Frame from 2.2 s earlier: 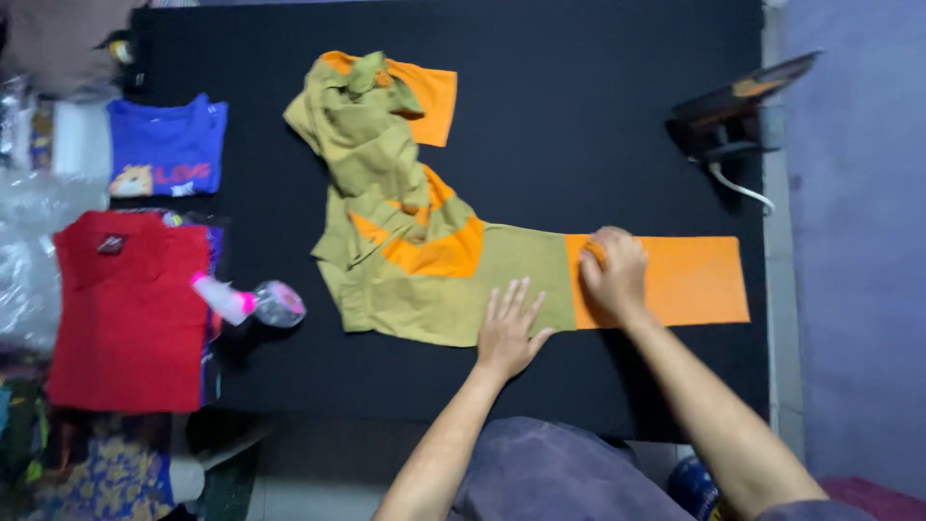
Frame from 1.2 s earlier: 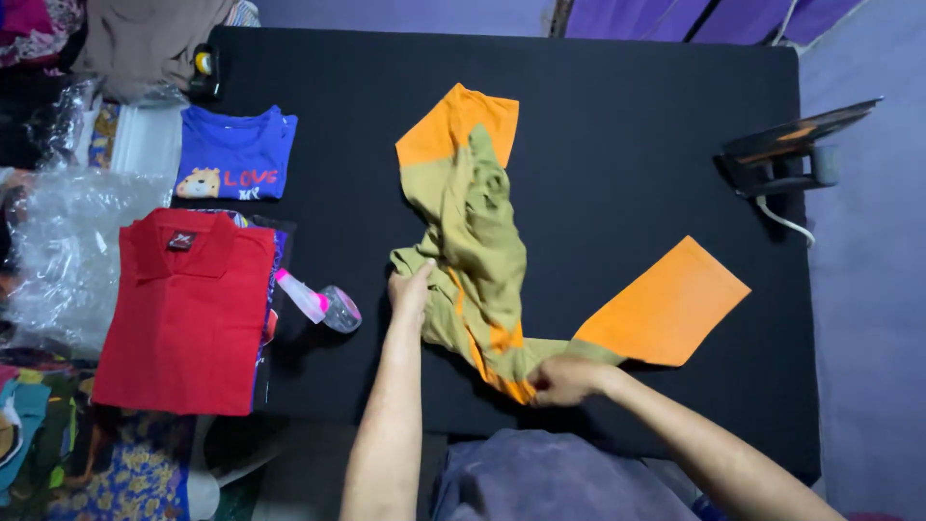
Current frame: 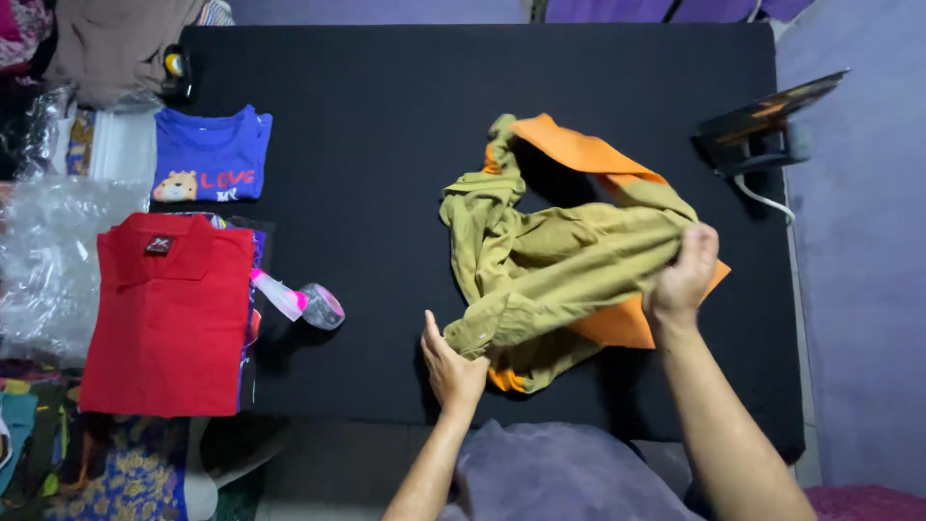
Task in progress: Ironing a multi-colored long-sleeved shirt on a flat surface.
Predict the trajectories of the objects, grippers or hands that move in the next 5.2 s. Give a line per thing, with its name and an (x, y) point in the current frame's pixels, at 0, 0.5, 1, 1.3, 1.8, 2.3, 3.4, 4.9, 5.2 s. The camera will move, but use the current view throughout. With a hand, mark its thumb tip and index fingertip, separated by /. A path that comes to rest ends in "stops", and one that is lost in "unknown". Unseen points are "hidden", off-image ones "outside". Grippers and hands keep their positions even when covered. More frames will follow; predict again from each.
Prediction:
olive and orange long-sleeved shirt: (557, 268) (569, 273) (543, 155) (491, 157) (466, 203) (465, 206) (485, 206) stops
clothes iron with white cord: (760, 130) (760, 130) (760, 130) (760, 130) (760, 130) (760, 130) (760, 130) (760, 130) (788, 135)
left hand: (485, 350)/(425, 310) (484, 336)/(470, 312) (378, 115)/(374, 97) (316, 135)/(280, 114) (440, 252)/(416, 258) (405, 262)/(398, 259) (543, 243)/(549, 226) (602, 324)/(600, 276) (601, 325)/(600, 275)
right hand: (688, 226)/(676, 225) (740, 252)/(733, 236) (752, 157)/(759, 142) (658, 253)/(673, 235) (627, 266)/(651, 263) (680, 295)/(668, 295) (732, 283)/(752, 286) (759, 195)/(813, 183) (788, 146)/(805, 152)

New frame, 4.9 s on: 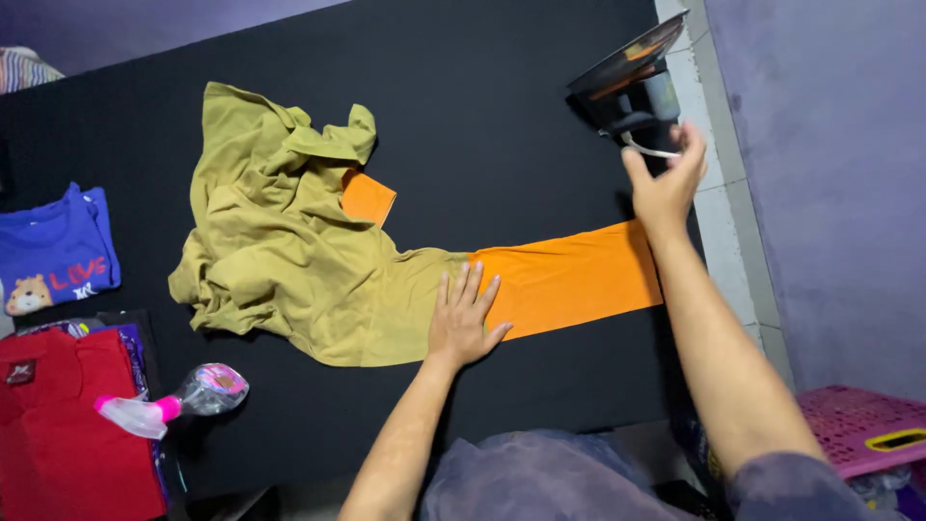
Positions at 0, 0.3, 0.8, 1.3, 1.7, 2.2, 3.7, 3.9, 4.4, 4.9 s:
clothes iron with white cord: (631, 84) (640, 87) (573, 310) (542, 290) (538, 292) (553, 280) (552, 304) (529, 291) (510, 282) (506, 281)
left hand: (508, 327)/(494, 277) (508, 327)/(495, 276) (489, 315)/(463, 272) (489, 324)/(466, 279) (488, 326)/(465, 280) (489, 326)/(465, 280) (486, 324)/(472, 280) (484, 323)/(468, 278) (489, 329)/(468, 276) (489, 325)/(476, 278)
right hand: (631, 154)/(684, 128) (649, 94)/(670, 94) (557, 325)/(569, 299) (532, 283)/(554, 268) (517, 283)/(540, 262) (529, 277)/(550, 255) (547, 321)/(559, 296) (510, 290)/(538, 275) (499, 262)/(527, 249) (496, 257)/(522, 252)

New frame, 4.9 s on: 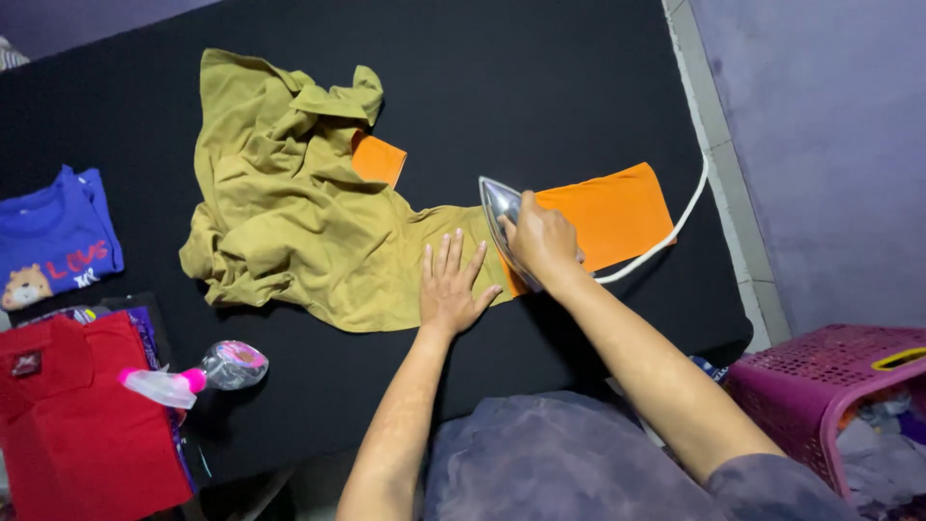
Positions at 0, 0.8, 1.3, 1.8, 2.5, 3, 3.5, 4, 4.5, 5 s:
clothes iron with white cord: (521, 232) (657, 201) (551, 243) (509, 271) (469, 273) (459, 257) (448, 266) (460, 319) (454, 316) (457, 301)
left hand: (499, 288)/(483, 242) (500, 288)/(482, 242) (489, 288)/(467, 240) (402, 237)/(400, 214) (395, 204)/(389, 189) (391, 195)/(379, 193) (389, 253)/(375, 220) (372, 283)/(347, 249) (365, 286)/(338, 256) (359, 291)/(334, 263)
right hand: (503, 216)/(529, 210) (651, 178)/(686, 171) (530, 248)/(545, 226) (497, 270)/(524, 253) (455, 265)/(478, 248) (443, 250)/(467, 235) (435, 259)/(455, 245) (437, 323)/(451, 301) (439, 336)/(446, 314) (443, 324)/(445, 302)

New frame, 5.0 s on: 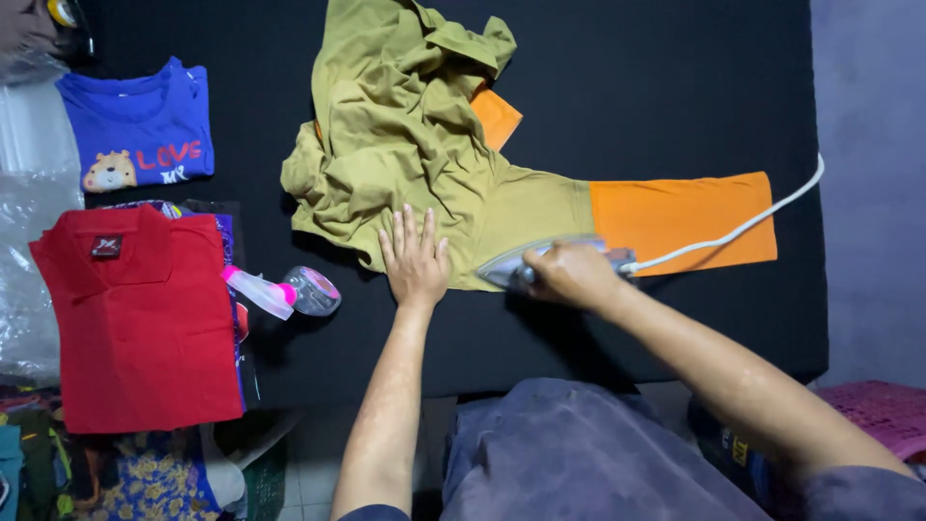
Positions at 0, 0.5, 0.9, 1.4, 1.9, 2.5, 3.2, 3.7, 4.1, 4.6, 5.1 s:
clothes iron with white cord: (553, 268) (566, 214) (564, 210) (560, 258) (547, 259) (573, 222) (644, 236) (724, 245) (563, 234) (558, 208) (548, 247)
left hand: (445, 242)/(428, 209) (444, 242)/(426, 211) (474, 275)/(430, 219) (453, 266)/(423, 229) (448, 266)/(421, 231) (494, 272)/(471, 233) (537, 245)/(522, 202) (525, 257)/(500, 210) (486, 282)/(453, 240) (479, 282)/(449, 242) (469, 277)/(444, 241)
right hand: (532, 288)/(541, 267) (542, 221)/(557, 204) (540, 209)/(559, 192) (540, 276)/(549, 253) (528, 276)/(539, 255) (548, 221)/(565, 205) (621, 230)/(641, 214) (707, 236)/(722, 223) (536, 257)/(549, 234) (537, 197)/(557, 182) (523, 261)/(537, 242)

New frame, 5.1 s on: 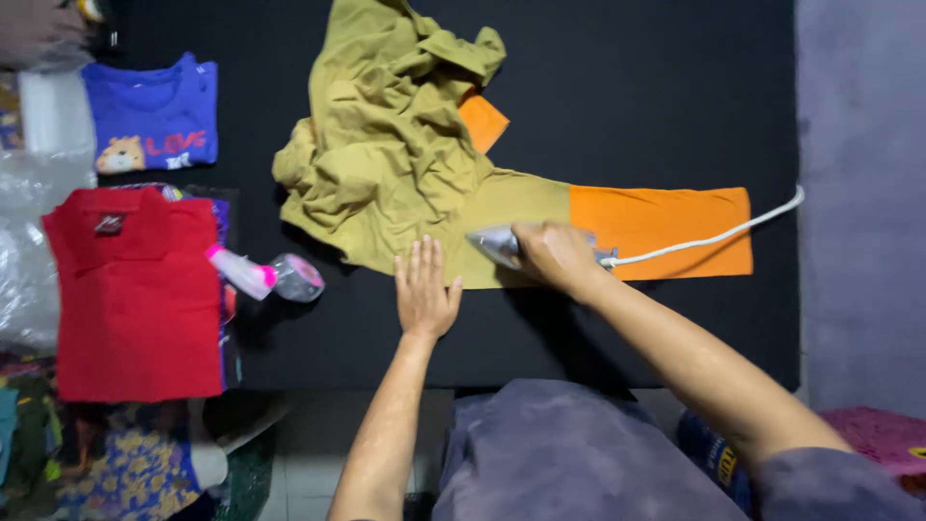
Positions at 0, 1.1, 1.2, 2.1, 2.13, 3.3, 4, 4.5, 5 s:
olive and orange long-sleeved shirt: (427, 164) (427, 164) (427, 164) (427, 164) (427, 164) (427, 164) (429, 171) (433, 234) (501, 189)
clothes iron with white cord: (535, 250) (774, 257) (787, 246) (820, 99) (820, 100) (785, 101) stops
left hand: (459, 278)/(437, 241) (519, 297)/(503, 259) (519, 296)/(504, 257) (517, 297)/(503, 257) (517, 297)/(503, 257) (492, 303)/(482, 268) (449, 257)/(434, 239) (442, 313)/(420, 322) (557, 135)/(544, 125)
right hand: (511, 264)/(525, 246) (752, 238)/(785, 248) (775, 222)/(804, 235) (799, 127)/(809, 124) (800, 127)/(809, 125) (699, 208)/(722, 197) (645, 251)/(648, 242) (644, 343)/(654, 355) (698, 252)/(695, 258)

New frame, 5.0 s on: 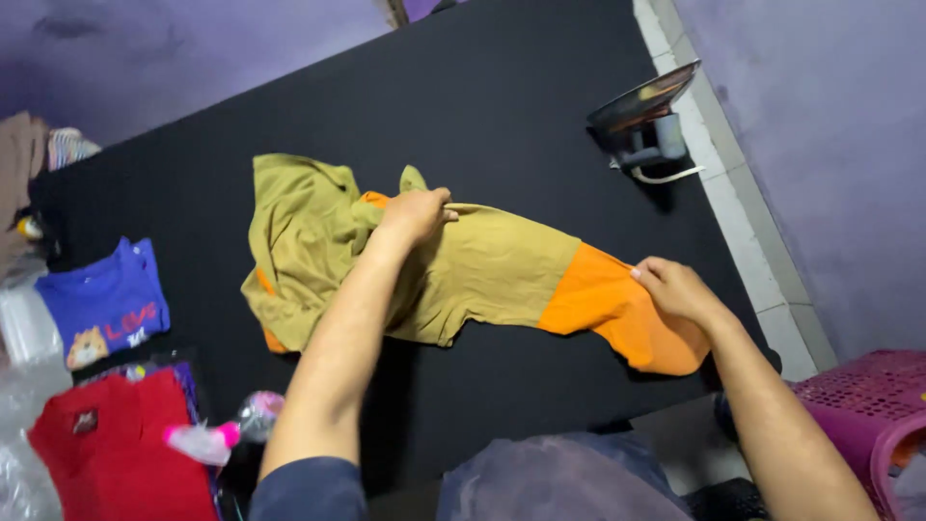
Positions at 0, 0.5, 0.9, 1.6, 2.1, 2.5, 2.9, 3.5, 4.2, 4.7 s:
olive and orange long-sleeved shirt: (434, 268) (432, 256) (419, 264) (432, 254) (441, 225) (411, 260) (406, 265) (396, 260) (410, 243) (409, 234)
left hand: (457, 214)/(445, 206) (449, 187)/(435, 159) (392, 304)/(340, 271) (347, 313)/(305, 328) (394, 262)/(371, 269) (293, 321)/(259, 342) (394, 198)/(377, 171) (293, 180)/(257, 153) (402, 155)/(391, 152) (456, 199)/(442, 169)
right hand: (635, 270)/(638, 274) (647, 239)/(662, 228) (479, 270)/(478, 252) (440, 184)/(437, 171) (511, 242)/(517, 223) (498, 270)/(495, 245) (507, 244)/(511, 218) (512, 224)/(520, 206) (529, 206)/(534, 205) (562, 241)/(574, 218)

